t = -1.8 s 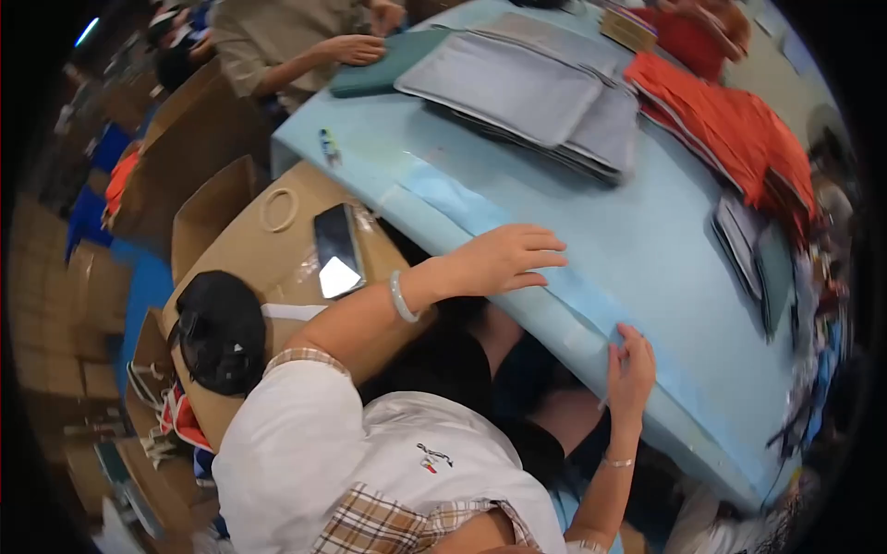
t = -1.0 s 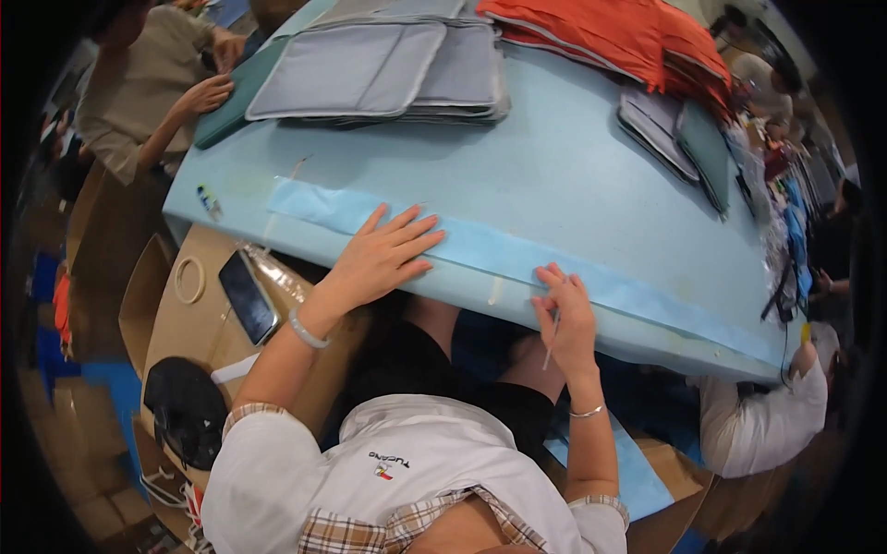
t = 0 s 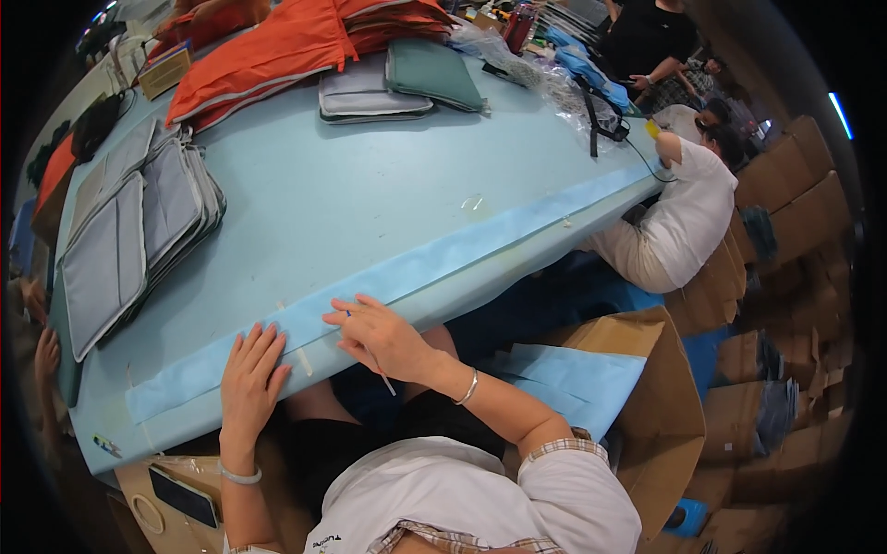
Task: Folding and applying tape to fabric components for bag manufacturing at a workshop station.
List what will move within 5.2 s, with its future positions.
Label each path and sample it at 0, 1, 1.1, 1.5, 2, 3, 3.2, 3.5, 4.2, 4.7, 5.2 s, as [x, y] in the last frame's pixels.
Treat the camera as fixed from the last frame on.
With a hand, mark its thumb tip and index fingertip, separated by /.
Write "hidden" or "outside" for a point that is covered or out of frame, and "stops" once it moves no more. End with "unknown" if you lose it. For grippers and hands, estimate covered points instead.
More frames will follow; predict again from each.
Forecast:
long light blue fabric strip: [416, 267] [421, 267] [421, 266] [395, 277] [423, 264] stops
thin marking pen: [378, 367] [496, 259] [499, 260] [452, 267] [366, 281] [322, 288] [320, 289] [316, 290] [314, 287] [322, 283] [330, 303]
right hand: [347, 337]/[344, 325] [486, 233]/[501, 234] [488, 233]/[503, 234] [497, 220]/[497, 213] [333, 285]/[324, 282] [304, 294]/[311, 293] [303, 296]/[310, 293] [302, 296]/[309, 293] [301, 296]/[310, 293] [305, 302]/[313, 298] [314, 323]/[322, 320]

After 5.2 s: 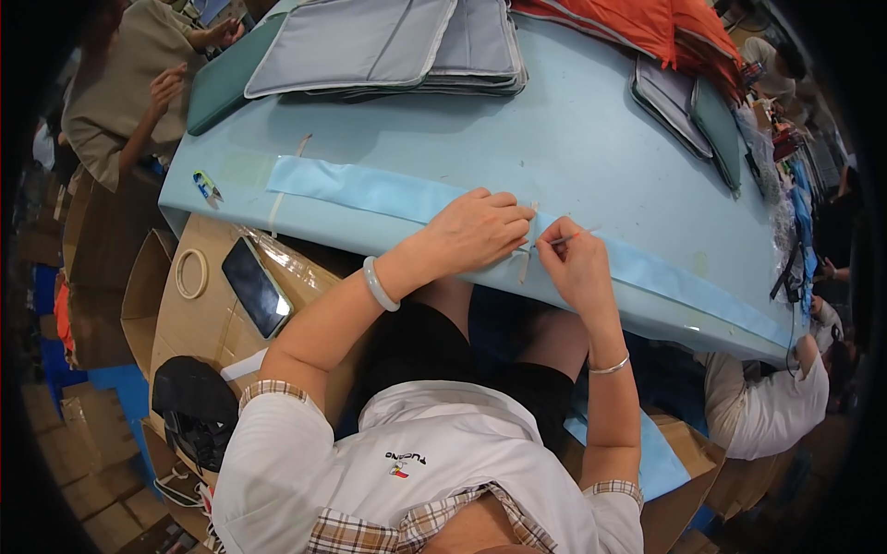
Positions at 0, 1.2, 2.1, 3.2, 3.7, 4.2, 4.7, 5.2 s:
thin marking pen: [570, 237] [761, 321] [748, 316] [741, 303] [741, 302] [736, 314] [737, 327] hidden
left hand: [521, 238]/[514, 231] [496, 230]/[500, 222] [712, 307]/[722, 308] [707, 308]/[719, 308] [707, 309]/[718, 308] [707, 308]/[719, 308] [707, 306]/[719, 308] [715, 314]/[718, 312]
right hand: [542, 241]/[550, 243] [752, 306]/[751, 307] [740, 301]/[738, 304] [733, 296]/[732, 300] [733, 297]/[732, 300] [731, 311]/[731, 313] [730, 323]/[730, 326] [741, 317]/[739, 307]

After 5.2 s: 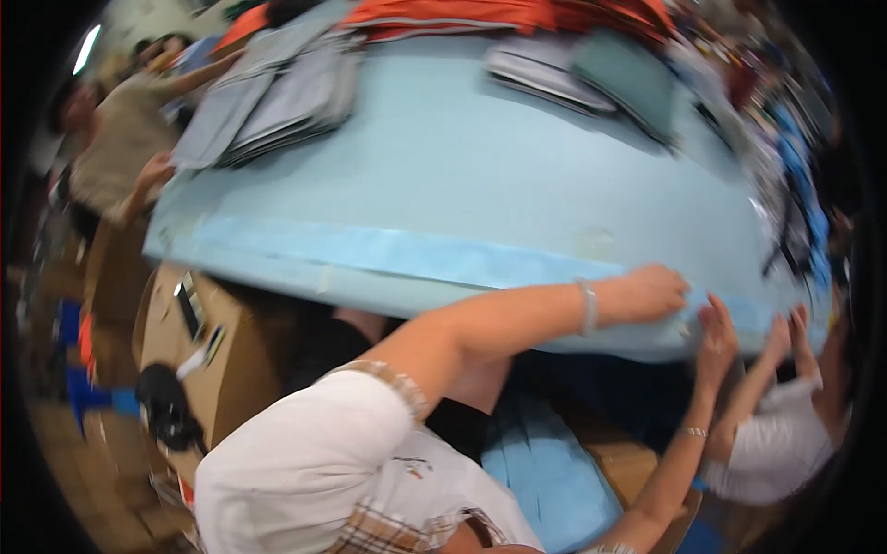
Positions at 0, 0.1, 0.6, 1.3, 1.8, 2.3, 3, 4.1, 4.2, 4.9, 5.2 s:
long light blue fabric strip: [520, 266] [520, 266] [525, 262] [510, 270] [536, 267] [513, 264] [522, 262] outside outside outside outside
left hand: [667, 313]/[673, 310] [660, 317]/[666, 313] [369, 241]/[384, 228] [330, 239]/[329, 219] [333, 241]/[332, 221] [336, 236]/[337, 218] [317, 235]/[321, 217] [469, 530]/[623, 498] outside [642, 480]/[652, 483] outside

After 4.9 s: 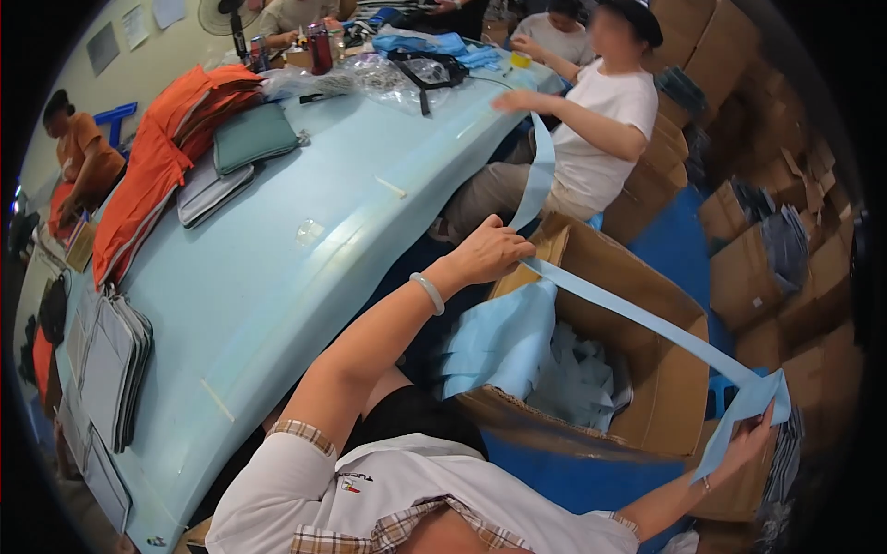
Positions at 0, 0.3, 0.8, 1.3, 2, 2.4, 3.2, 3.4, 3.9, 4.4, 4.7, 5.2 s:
long light blue fabric strip: [631, 313] [649, 383] [621, 365] [631, 381] [627, 352] [568, 368] hidden hidden hidden hidden hidden hidden
thin marking pen: hidden hidden hidden [698, 394] hidden hidden [596, 347] [598, 354] [604, 351] [607, 337] [658, 333] [615, 311]
stack of light blue fabric strips: [502, 339] [502, 339] [502, 339] [502, 339] [502, 339] [502, 339] [502, 339] [502, 339] [502, 339] [477, 330] [482, 334] [517, 349]
left hand: [517, 265]/[523, 256] [561, 350]/[556, 340] [623, 429]/[628, 422] [646, 383]/[648, 355] [583, 344]/[588, 326] [563, 312]/[565, 293] [404, 377]/[405, 375] [414, 377]/[416, 369] [477, 395]/[491, 379] [485, 400]/[497, 378] [493, 386]/[501, 369] [496, 391]/[507, 375]
right hand: [765, 406]/[763, 398] [765, 398]/[774, 404] [664, 352]/[671, 354] [665, 380]/[681, 381] [703, 388]/[713, 398] [684, 379]/[698, 384] [571, 357]/[590, 344] [573, 364]/[595, 350] [584, 377]/[607, 362] [584, 358]/[607, 342] [638, 349]/[661, 338] [665, 382]/[677, 369]

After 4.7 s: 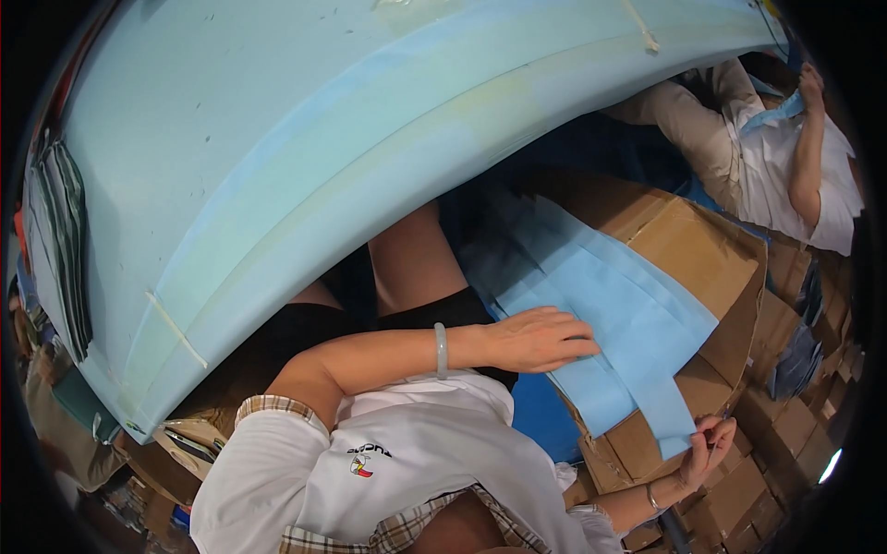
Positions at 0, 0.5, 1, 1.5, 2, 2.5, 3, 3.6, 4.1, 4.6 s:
thin marking pen: [714, 436] [716, 393] [712, 341] [680, 296] [661, 245] [640, 265] [669, 440] [640, 412] hidden hidden
stack of light blue fabric strips: [610, 316] [613, 313] [604, 296] [586, 299] [582, 304] [579, 299] [612, 304] [608, 301] [613, 308] [616, 297]
left hand: [571, 357]/[592, 349] [569, 362]/[592, 358] [612, 371]/[645, 335] [619, 399]/[655, 367] [625, 404]/[658, 373] [637, 404]/[667, 378] [633, 397]/[640, 393] [617, 384]/[634, 382] [511, 255]/[522, 241] [510, 312]/[518, 301]
right hand: [695, 433]/[710, 437] [673, 414]/[688, 416] [696, 310]/[709, 312] [661, 299]/[679, 286] [654, 236]/[666, 231] [620, 245]/[639, 234] [672, 398]/[680, 414] [627, 397]/[644, 408] [657, 405]/[672, 416] [654, 395]/[667, 407]

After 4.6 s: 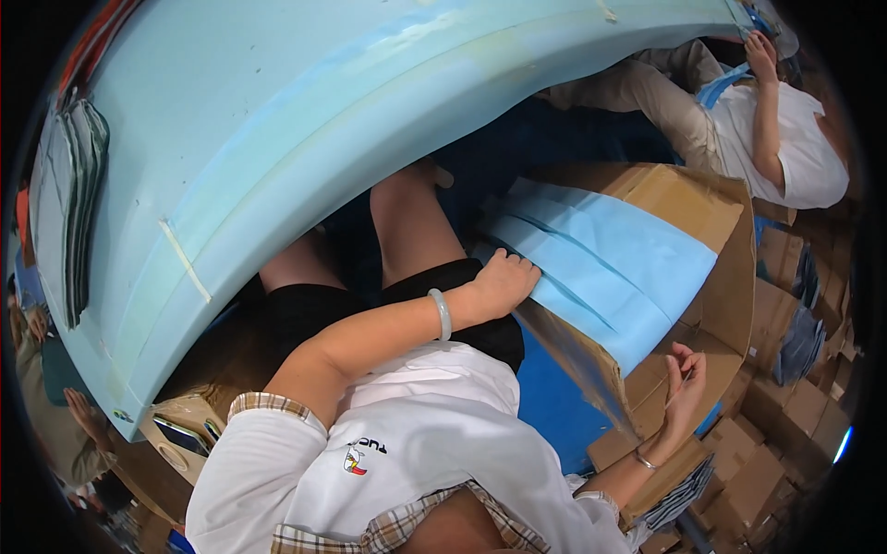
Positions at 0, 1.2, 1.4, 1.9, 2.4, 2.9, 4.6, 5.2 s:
thin marking pen: hidden [716, 323] [719, 303] [696, 293] [701, 297] [713, 326] [464, 274] [439, 273]
stack of light blue fabric strips: [617, 270] [603, 264] [596, 263] [596, 258] [601, 256] [596, 249] [611, 228] [611, 228]
left hand: [515, 288]/[522, 276] [517, 265]/[524, 246] [516, 275]/[521, 254] [517, 263]/[527, 253] [516, 263]/[530, 250] [490, 261]/[501, 242] [460, 259]/[467, 250] [471, 262]/[475, 235]
right hand: [668, 358]/[683, 367] [714, 286]/[723, 301] [715, 271]/[723, 285] [692, 262]/[703, 274] [690, 267]/[703, 275] [709, 297]/[722, 304] [424, 251]/[438, 251] [408, 245]/[422, 247]

